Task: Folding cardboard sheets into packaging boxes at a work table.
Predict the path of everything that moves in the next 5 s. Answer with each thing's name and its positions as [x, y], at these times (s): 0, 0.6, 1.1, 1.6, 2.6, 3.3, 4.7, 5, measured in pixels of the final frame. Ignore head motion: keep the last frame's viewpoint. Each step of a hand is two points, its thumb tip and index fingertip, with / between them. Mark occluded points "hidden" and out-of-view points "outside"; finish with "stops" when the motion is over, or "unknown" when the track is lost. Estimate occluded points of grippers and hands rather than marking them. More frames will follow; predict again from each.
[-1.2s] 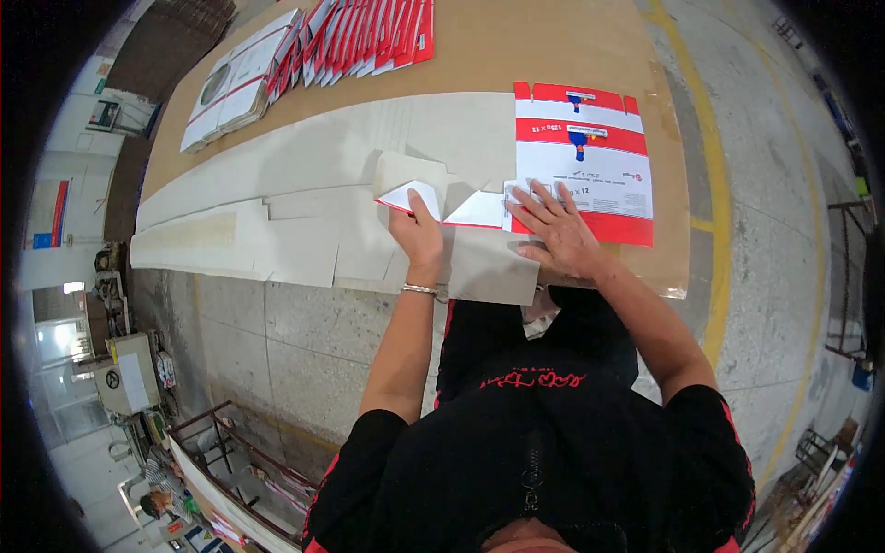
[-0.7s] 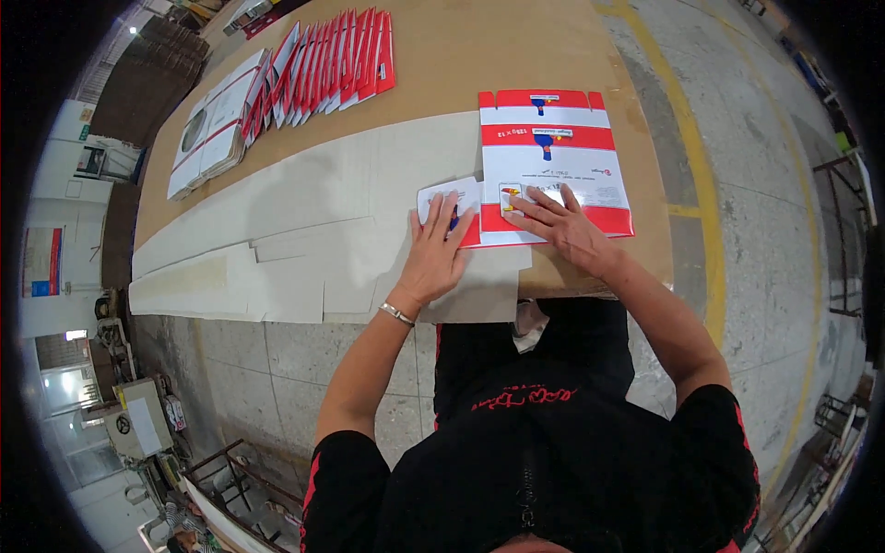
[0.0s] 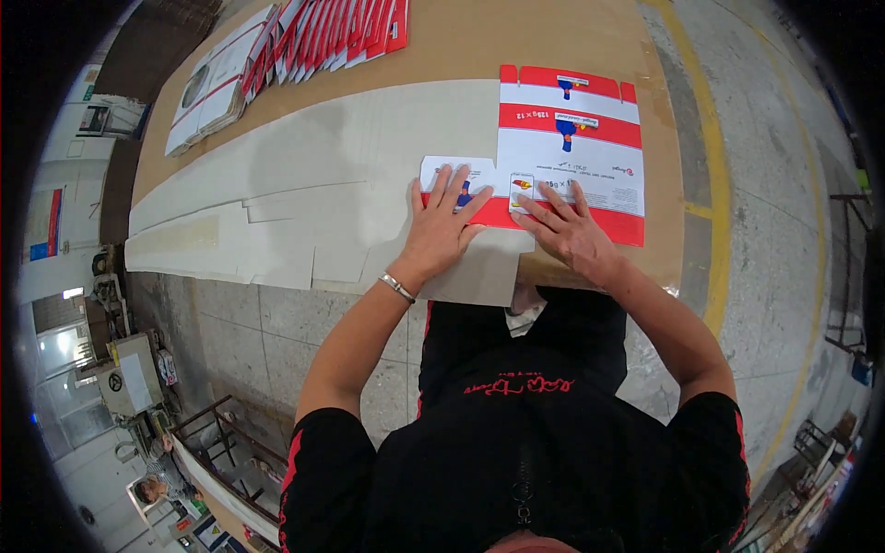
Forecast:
red and white printed cardboard box: [553, 162] [554, 165] [556, 172] [496, 90] [404, 19] [404, 19] [404, 19] hidden
red and white box blank with plain back: [454, 138] [454, 138] [454, 138] [454, 138] [449, 188] [569, 195] [664, 252] [710, 237]
left hand: [483, 227]/[488, 191] [494, 218]/[486, 175] [512, 185]/[509, 155] [445, 212]/[432, 181] [431, 211]/[427, 196] [414, 212]/[442, 177] [624, 327]/[643, 272] [603, 317]/[616, 254]
right hand: [546, 240]/[515, 214] [549, 236]/[518, 212] [580, 305]/[577, 280] [604, 154]/[607, 125] [539, 281]/[499, 270] [699, 279]/[696, 263] [635, 316]/[627, 301] [676, 277]/[683, 265]

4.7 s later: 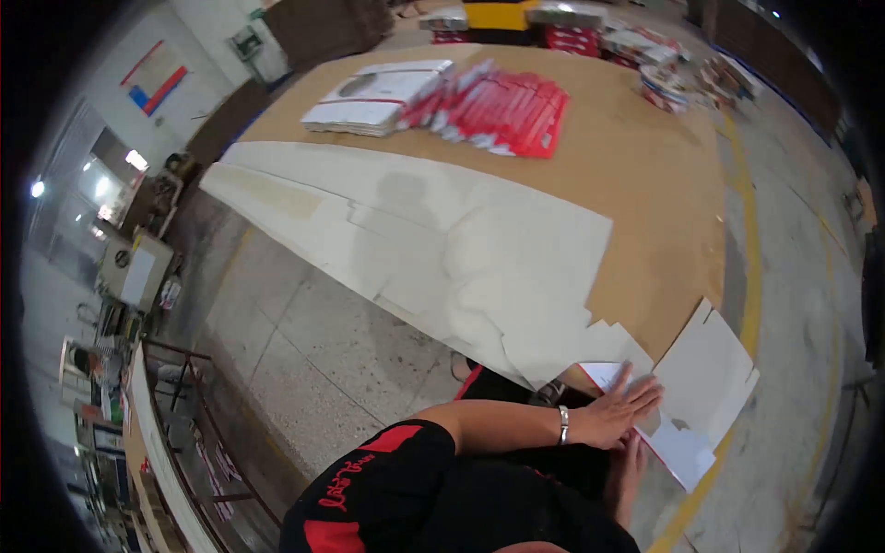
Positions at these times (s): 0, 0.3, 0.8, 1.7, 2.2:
red and white box blank with plain back: [680, 390] [711, 370] [623, 310] stops
left hand: [626, 447]/[658, 400] [612, 431]/[642, 375] [541, 365]/[558, 348] [539, 348]/[544, 292] [469, 327]/[490, 295]
right hand: [638, 441]/[634, 429] [686, 409]/[694, 400] [675, 376]/[675, 351] [586, 376]/[597, 333] [585, 376]/[598, 332]

